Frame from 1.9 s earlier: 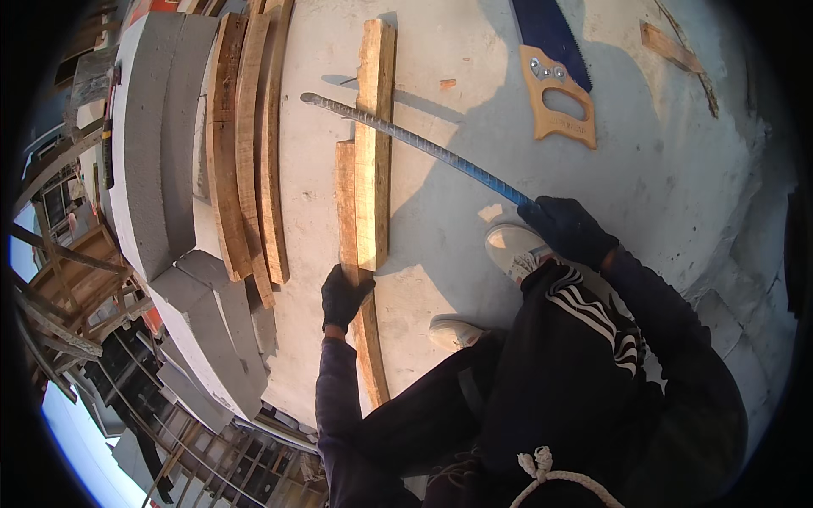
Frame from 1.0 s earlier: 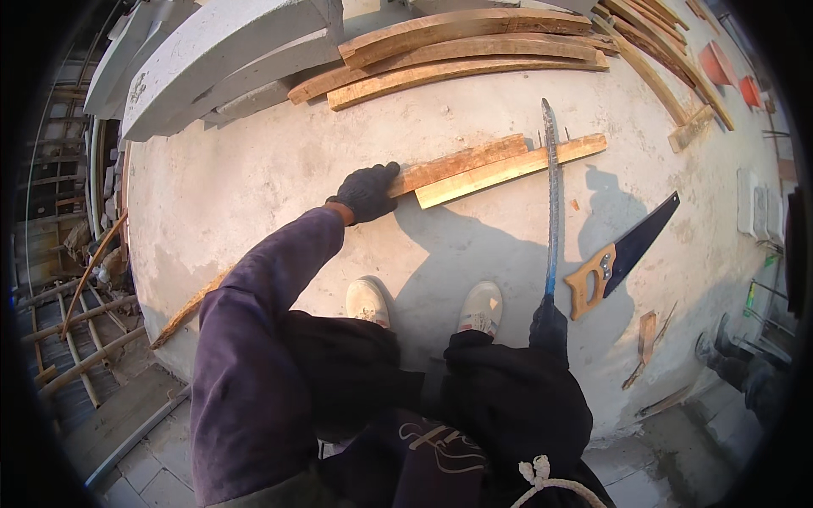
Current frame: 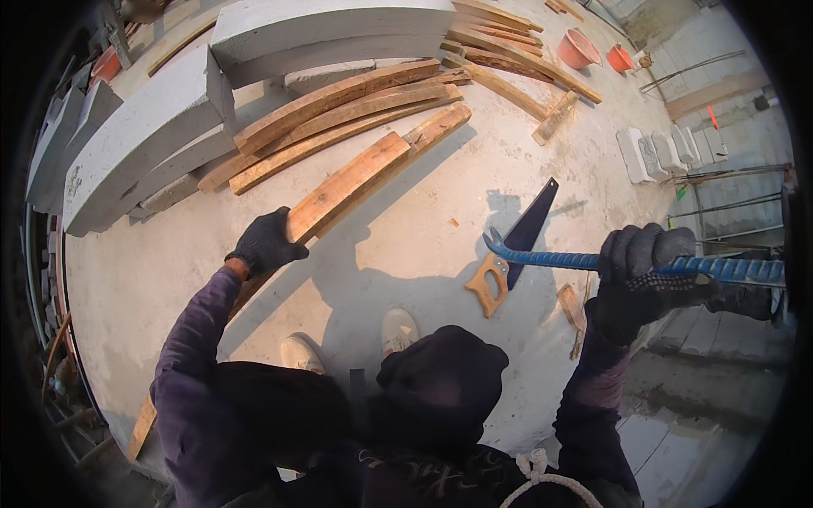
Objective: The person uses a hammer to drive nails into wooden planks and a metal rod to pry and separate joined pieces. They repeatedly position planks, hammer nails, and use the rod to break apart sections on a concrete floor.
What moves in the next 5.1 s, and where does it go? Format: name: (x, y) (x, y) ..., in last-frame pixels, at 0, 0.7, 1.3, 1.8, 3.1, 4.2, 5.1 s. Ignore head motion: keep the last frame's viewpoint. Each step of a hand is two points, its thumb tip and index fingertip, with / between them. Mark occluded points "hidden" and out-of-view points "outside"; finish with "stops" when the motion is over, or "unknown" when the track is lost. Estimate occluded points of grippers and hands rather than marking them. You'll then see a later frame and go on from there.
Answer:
blue metal crowbar: (680, 265) (471, 245) (461, 262) (454, 261) (437, 208) hidden hidden
long wooden plank: (252, 286) (294, 259) (280, 277) (280, 288) (208, 201) hidden hidden
short wooden plank: (406, 152) (416, 163) (410, 184) (414, 184) (469, 58) hidden hidden
left hand: (303, 249)/(288, 223) (335, 239)/(335, 213) (248, 260)/(222, 258) (205, 324)/(192, 319) unknown
right hand: (610, 224)/(597, 238) (469, 288)/(474, 289) (462, 304)/(461, 299) (448, 306)/(452, 299) (462, 248)/(467, 273) unknown

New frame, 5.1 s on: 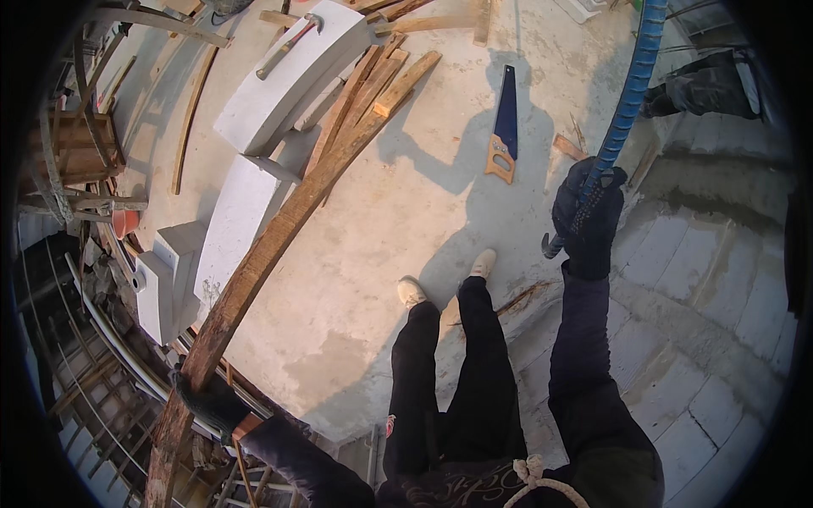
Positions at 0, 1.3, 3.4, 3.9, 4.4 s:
blue metal crowbar: (631, 102) (701, 81) (471, 253) (565, 172) (559, 187)
long wooden plank: (258, 264) (223, 281) (251, 41) (261, 126) (355, 251)
short wooden plank: (408, 81) (480, 75) (445, 135) (489, 102) (462, 101)
left hand: (180, 377)/(177, 365) (95, 444)/(75, 419) unknown
right hand: (589, 180)/(564, 173) (611, 136)/(593, 126) (465, 271)/(470, 302) (567, 212)/(574, 239) (552, 211)/(552, 227)

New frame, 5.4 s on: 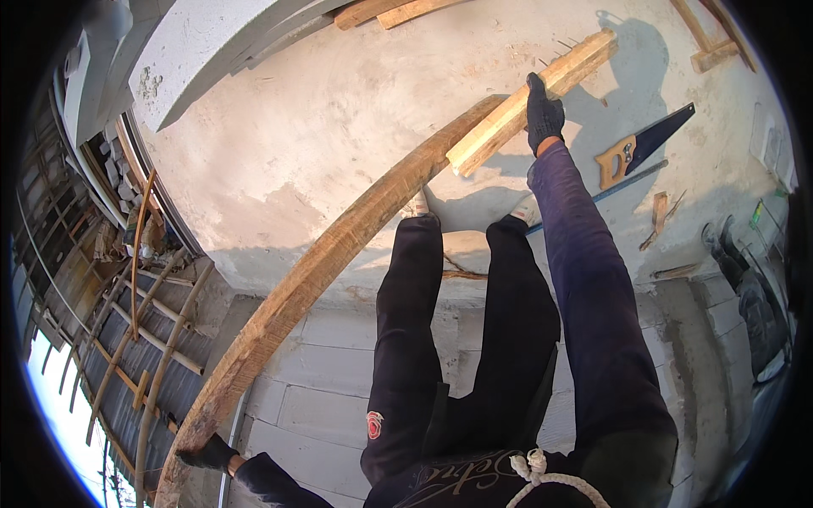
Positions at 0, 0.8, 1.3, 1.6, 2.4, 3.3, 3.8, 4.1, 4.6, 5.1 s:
long wooden plank: (318, 267) (349, 194) (384, 140) stops
short wooden plank: (527, 104) (555, 124) (569, 97) (592, 102) (590, 102) (518, 141) (512, 147) (573, 207) (707, 36) (541, 29)
left hand: (181, 433)/(178, 427) (223, 256)/(224, 253) (382, 225)/(353, 214) (542, 222)/(508, 201) (534, 85)/(533, 98) (509, 97)/(506, 113) (529, 137)/(517, 144) (565, 179)/(555, 197) (603, 263)/(551, 219) (622, 312)/(596, 293)
right hand: (527, 75)/(536, 96) (563, 102)/(560, 109) (565, 77)/(570, 96) (585, 81)/(592, 113) (643, 118)/(645, 99) (514, 203)/(546, 195) (487, 227)/(511, 227) (620, 356)/(624, 312) unknown

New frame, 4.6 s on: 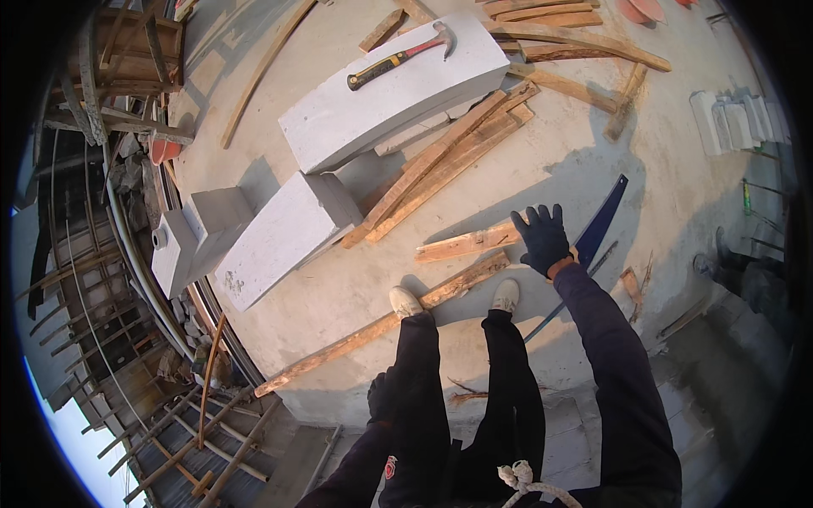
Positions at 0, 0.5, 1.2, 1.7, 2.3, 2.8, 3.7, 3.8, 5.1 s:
long wooden plank: (381, 325) (381, 325) (381, 325) (415, 303) (417, 277) (408, 289) (406, 292) (401, 294) (419, 285)
short wooden plank: (480, 241) (475, 202) stops
red and black claw hammer: (400, 57) (400, 57) (400, 57) (400, 57) (400, 57) (400, 57) (439, 106) (458, 125) (523, 281)
left hand: (413, 385)/(395, 375) (456, 401)/(435, 394) (449, 315)/(438, 301) (444, 294)/(438, 279) (441, 274)/(438, 255) (443, 280)/(438, 267) (443, 276)/(438, 264) (445, 277)/(441, 263) (472, 276)/(465, 266)
right hand: (522, 249)/(517, 214) (546, 354)/(552, 349) (522, 239)/(524, 239) (493, 229)/(497, 227) (502, 223)/(505, 220) (409, 187)/(415, 173) (420, 138)/(411, 127) (440, 162)/(435, 154) (521, 284)/(526, 283)

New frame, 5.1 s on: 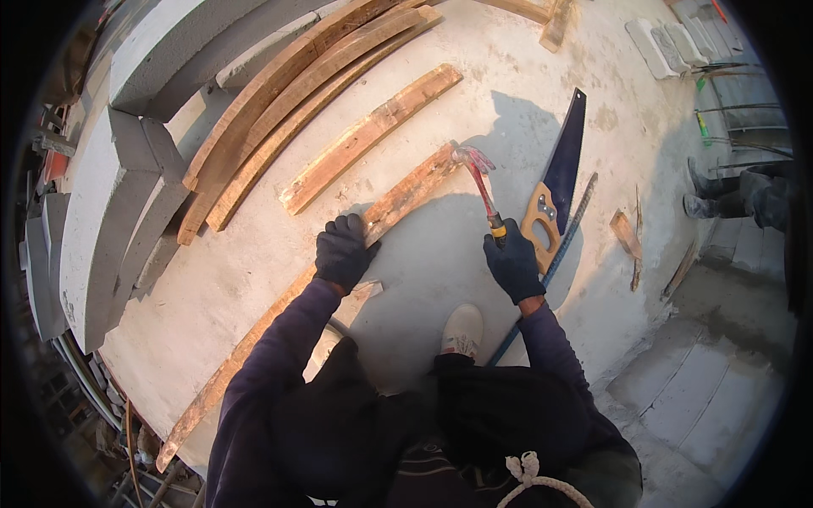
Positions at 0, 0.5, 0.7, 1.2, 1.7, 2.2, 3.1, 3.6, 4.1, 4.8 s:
long wooden plank: (295, 292) (276, 304) (277, 313) (282, 315) (278, 313) (275, 318) (278, 302) (304, 269) (302, 256) (294, 275)
red and black claw hammer: (493, 218) (434, 261) (432, 269) (437, 278) (442, 281) (444, 281) (474, 238) (491, 219) (495, 200) (523, 215)
left hand: (374, 243)/(354, 221) (363, 253)/(341, 230) (357, 265)/(330, 246) (354, 268)/(330, 252) (355, 260)/(331, 241) (356, 261)/(330, 243) (423, 215)/(395, 182) (413, 201)/(402, 181) (406, 185)/(401, 171) (405, 204)/(395, 185)
right hand: (486, 235)/(497, 230) (428, 285)/(443, 274) (424, 294)/(436, 282) (430, 300)/(444, 291) (442, 298)/(450, 290) (440, 296)/(452, 289) (465, 262)/(478, 257) (486, 235)/(499, 230) (498, 217)/(509, 215) (491, 227)/(504, 225)

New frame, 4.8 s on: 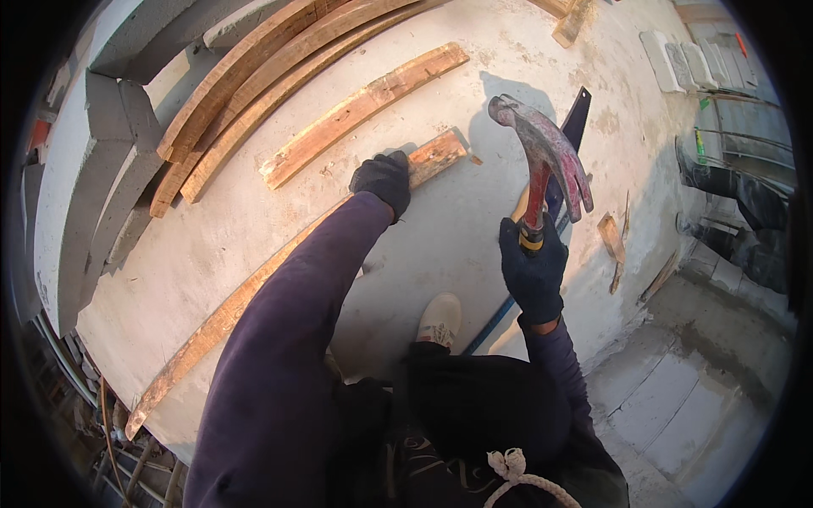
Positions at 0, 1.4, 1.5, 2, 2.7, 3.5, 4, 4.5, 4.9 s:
blue metal crowbar: (506, 307) (506, 307) (506, 307) (506, 307) (506, 307) (506, 307) (540, 274) (587, 330) (652, 398)
long wooden plank: (280, 259) (249, 303) (249, 298) (244, 279) (242, 309) (323, 261) (290, 273) (272, 310) (281, 318)
red and black claw hammer: (533, 216) (468, 237) (468, 240) (475, 243) (444, 275) (455, 216) stops
left hand: (404, 190)/(394, 168) (294, 290)/(294, 246) (292, 276)/(292, 250) (281, 246)/(286, 228) (312, 275)/(290, 251) (336, 263)/(322, 237) (328, 268)/(313, 240) (332, 276)/(307, 242) (353, 286)/(337, 239)
right hand: (501, 227)/(514, 226) (467, 267)/(466, 267) (461, 266)/(460, 266) (454, 274)/(462, 266) (410, 304)/(420, 296) (531, 225)/(543, 228) (533, 273)/(539, 280) (607, 295)/(588, 301) (753, 320)/(736, 316)

